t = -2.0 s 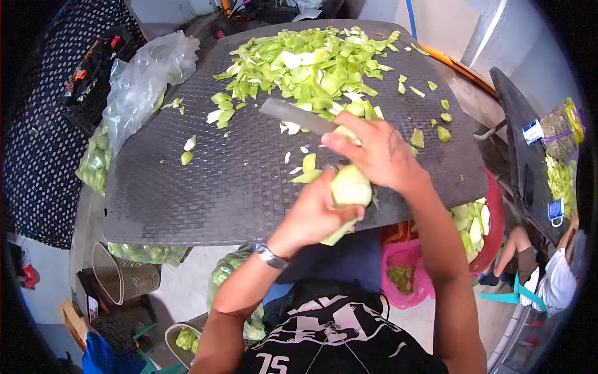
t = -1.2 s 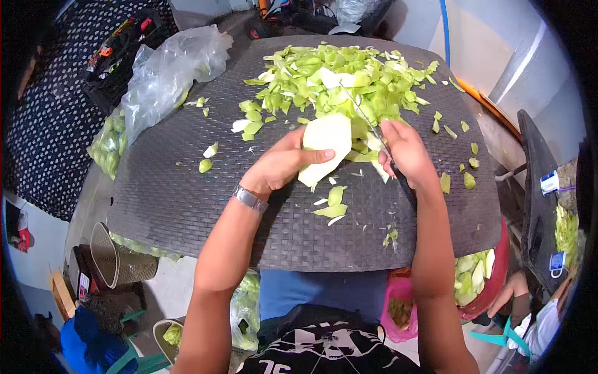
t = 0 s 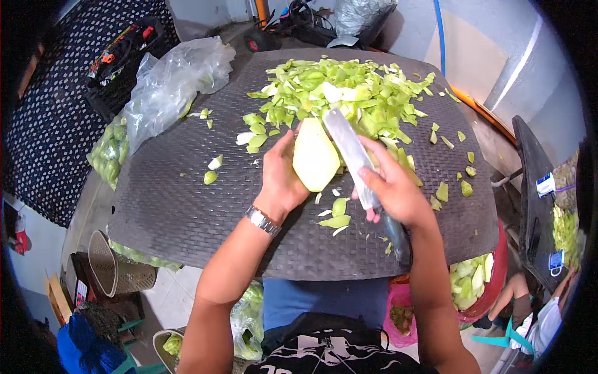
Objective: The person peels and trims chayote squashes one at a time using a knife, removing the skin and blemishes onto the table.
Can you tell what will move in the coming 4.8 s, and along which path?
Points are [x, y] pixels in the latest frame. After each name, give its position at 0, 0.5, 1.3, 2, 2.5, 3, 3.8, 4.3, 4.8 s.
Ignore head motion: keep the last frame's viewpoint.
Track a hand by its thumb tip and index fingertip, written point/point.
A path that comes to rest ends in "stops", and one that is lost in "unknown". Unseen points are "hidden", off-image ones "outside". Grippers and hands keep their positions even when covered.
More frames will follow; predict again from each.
kitchen knife with dark handle: [361, 173] [394, 188] [366, 279] [354, 287] [362, 282] [324, 272] [318, 262] [322, 235] [401, 200]
pale peeled chayote: [315, 156] [314, 177] [336, 233] [329, 229] [317, 231] [305, 235] [297, 232] [302, 235] [311, 238]
white chayote seed: hidden hidden hidden hidden hidden hidden [309, 232] [358, 249] [358, 249]
left hand: [288, 132]/[317, 127] [285, 151]/[330, 144] [313, 210]/[349, 197] [301, 205]/[340, 193] [290, 211]/[321, 196] [273, 218]/[302, 200] [261, 226]/[288, 201] [277, 231]/[305, 214] [320, 240]/[315, 218]
right hand: [361, 171]/[357, 148] [390, 203]/[399, 167] [362, 309]/[377, 266] [351, 316]/[366, 273] [358, 313]/[356, 275] [351, 326]/[330, 297] [350, 312]/[326, 282] [344, 286]/[336, 251] [395, 213]/[401, 190]

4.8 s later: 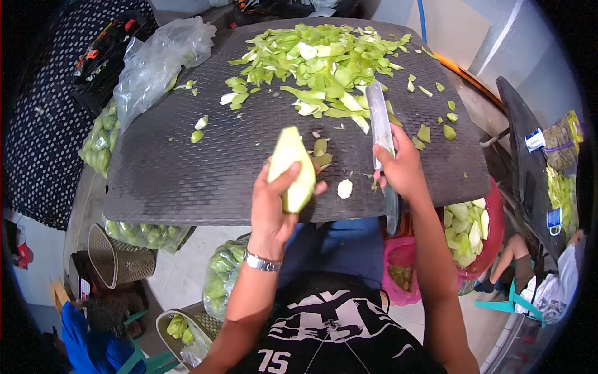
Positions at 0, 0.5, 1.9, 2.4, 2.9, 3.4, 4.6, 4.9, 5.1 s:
kitchen knife with dark handle: [382, 140] [382, 140] [365, 144] [368, 149] stops
pale peeled chayote: [292, 170] [299, 172] [294, 257] hidden hidden hidden hidden hidden hidden
left hand: [300, 169]/[295, 152] [282, 157]/[305, 152] [288, 265]/[293, 239] [437, 239]/[439, 233] [362, 237]/[357, 251] [293, 245]/[306, 253] [260, 309]/[256, 305] stops
right hand: [375, 147]/[379, 127] [377, 145]/[378, 129] [377, 153]/[375, 137] [444, 190]/[443, 176] outside [342, 151]/[344, 156] [447, 277]/[446, 260] [408, 241]/[406, 233] [390, 224]/[392, 220]

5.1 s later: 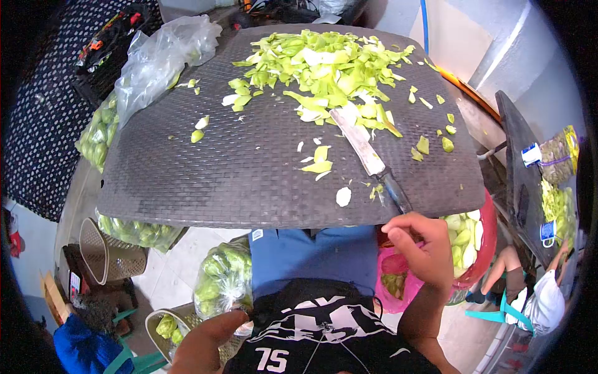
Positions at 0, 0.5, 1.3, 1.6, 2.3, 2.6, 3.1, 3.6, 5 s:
kitchen knife with dark handle: [368, 157] [369, 158] [388, 227] [393, 223] [373, 196] [366, 178] [354, 105] [360, 46] [291, 84]
green chayote: hidden hidden [257, 267] [262, 262] [266, 267] [273, 265] [289, 211] [301, 93] [309, 106]
white chayote seed: [343, 196] [343, 196] [343, 196] [343, 197] [345, 139] stops
left hand: [253, 313]/[249, 310] [246, 316]/[243, 310] [260, 296]/[272, 264] [266, 292]/[277, 259] [270, 299]/[281, 263] [279, 300]/[288, 262] [302, 229]/[306, 206] [293, 79]/[314, 83] [307, 124]/[295, 100]
right hand: [389, 233]/[390, 229] [387, 187]/[400, 174] [396, 242]/[420, 228] [402, 240]/[426, 233] [388, 206]/[410, 198] [379, 187]/[402, 180] [371, 116]/[391, 135] [342, 58]/[348, 67] [309, 95]/[316, 88]

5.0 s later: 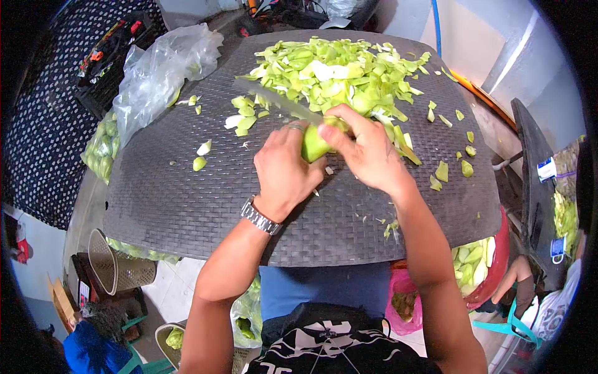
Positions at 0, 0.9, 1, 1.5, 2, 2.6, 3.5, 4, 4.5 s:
kitchen knife with dark handle: [299, 110] [337, 104] [359, 91] [311, 135] [304, 154] [303, 149] [353, 103] [340, 102] [341, 108]
green chayote: [320, 138] [300, 132] [309, 131] [314, 125] [310, 125] [312, 125] [316, 138] [303, 135] [320, 150]
left hand: [318, 156]/[305, 130] [279, 113]/[298, 115] [293, 116]/[298, 120] [331, 161]/[323, 135] [323, 158]/[316, 132] [321, 162]/[313, 137] [324, 174]/[316, 135] [320, 160]/[323, 134] [320, 176]/[320, 139]
right hand: [320, 131]/[329, 116] [318, 139]/[329, 126] [338, 116]/[340, 123] [314, 165]/[342, 95] [308, 174]/[331, 100] [308, 171]/[330, 100] [361, 119]/[382, 129] [349, 124]/[372, 130] [351, 131]/[377, 135]

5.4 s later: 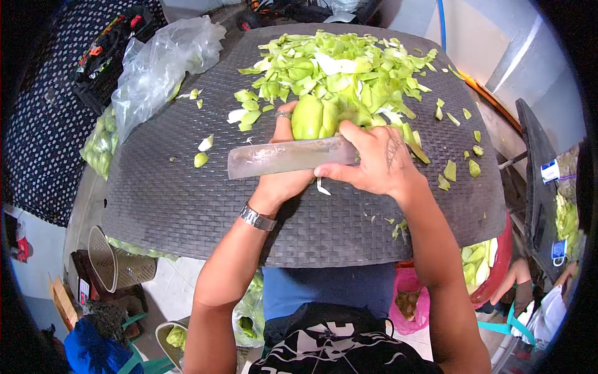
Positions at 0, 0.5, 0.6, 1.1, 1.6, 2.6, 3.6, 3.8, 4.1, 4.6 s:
kitchen knife with dark handle: [313, 154] [337, 134] [340, 127] [353, 107] [358, 98] [318, 142] [342, 128] [360, 106] [327, 136] [352, 125]
green chayote: [315, 123] [320, 130] [316, 136] [317, 138] [305, 123] [302, 120] [315, 139] [322, 139] [319, 142] [320, 151]
left hand: [335, 148]/[304, 105] [334, 166]/[314, 112] [331, 165]/[313, 113] [346, 152]/[324, 124] [279, 104]/[307, 109] [317, 140]/[310, 114] [332, 168]/[332, 138] [341, 168]/[341, 137] [339, 160]/[333, 132] [337, 178]/[337, 146]
right hand: [319, 174]/[350, 141] [342, 149]/[368, 128] [342, 147]/[369, 130] [359, 122]/[384, 132] [371, 101]/[372, 144] [327, 163]/[356, 140] [352, 140]/[378, 127] [364, 121]/[387, 123] [336, 154]/[361, 137] [356, 141]/[380, 126]

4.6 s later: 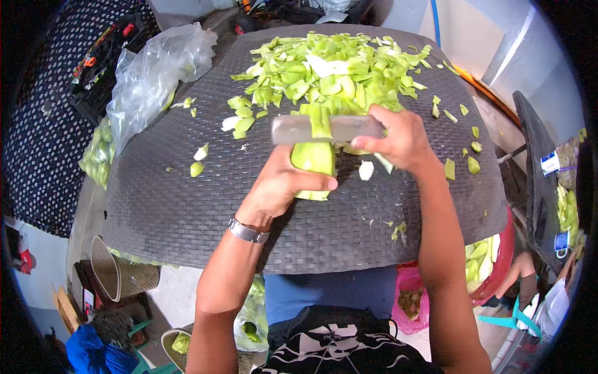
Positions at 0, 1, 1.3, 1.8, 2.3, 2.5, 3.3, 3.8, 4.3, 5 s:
kitchen knife with dark handle: [346, 128] [295, 172] [323, 129] [322, 137] [327, 143] [312, 157] [382, 96] [294, 183] [289, 190] [296, 176]
green chayote: [314, 157] [292, 136] [299, 146] [304, 152] [307, 153] [310, 149] [292, 145] [289, 144] stops
left hand: [332, 184]/[331, 151] [264, 114]/[302, 116] [267, 113]/[308, 114] [276, 118]/[322, 123] [273, 120]/[323, 128] [275, 117]/[324, 129] [267, 111]/[317, 118] [264, 113]/[302, 113] [266, 115]/[297, 117] [269, 117]/[295, 114]
right hand: [350, 145]/[375, 128] [301, 190]/[332, 156] [326, 154]/[356, 139] [327, 160]/[359, 141] [329, 162]/[356, 137] [319, 175]/[346, 141] [384, 109]/[407, 119] [304, 205]/[312, 127] [299, 213]/[299, 124] [313, 195]/[300, 129]

